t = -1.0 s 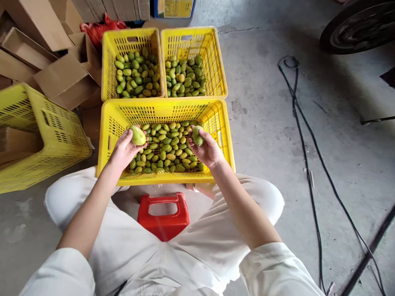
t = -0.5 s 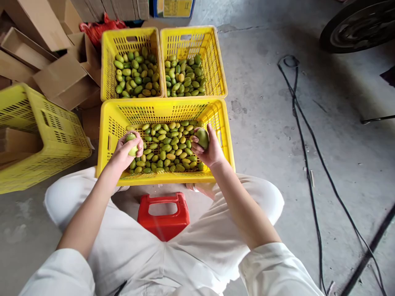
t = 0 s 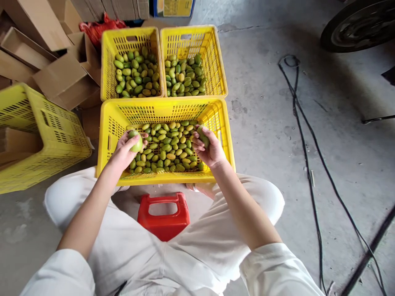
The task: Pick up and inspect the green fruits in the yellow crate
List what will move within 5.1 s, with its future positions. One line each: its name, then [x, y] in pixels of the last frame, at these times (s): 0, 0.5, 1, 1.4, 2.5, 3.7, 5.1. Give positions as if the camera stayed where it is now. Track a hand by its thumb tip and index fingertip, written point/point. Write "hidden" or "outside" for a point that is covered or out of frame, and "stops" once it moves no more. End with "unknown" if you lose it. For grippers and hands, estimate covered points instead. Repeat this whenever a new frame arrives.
darker green mango: [203, 137] [205, 132] [205, 139] [204, 134] [202, 143] [204, 139] [193, 137]
left hand: [140, 135]/[135, 134] [129, 125]/[137, 132] [141, 140]/[135, 135] [129, 125]/[132, 129] [138, 132]/[135, 131] [142, 137]/[136, 139] [131, 128]/[131, 134]
right hand: [199, 128]/[199, 128] [211, 121]/[203, 125] [202, 127]/[203, 128] [208, 123]/[204, 125] [197, 130]/[202, 128] [197, 128]/[200, 134] [193, 132]/[191, 129]

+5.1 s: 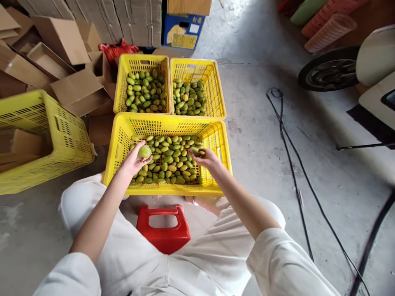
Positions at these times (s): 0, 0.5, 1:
left hand: [145, 140]/[145, 145] [135, 145]/[144, 147] unknown
right hand: [198, 148]/[197, 145] [194, 172]/[192, 174] [198, 180]/[194, 185]

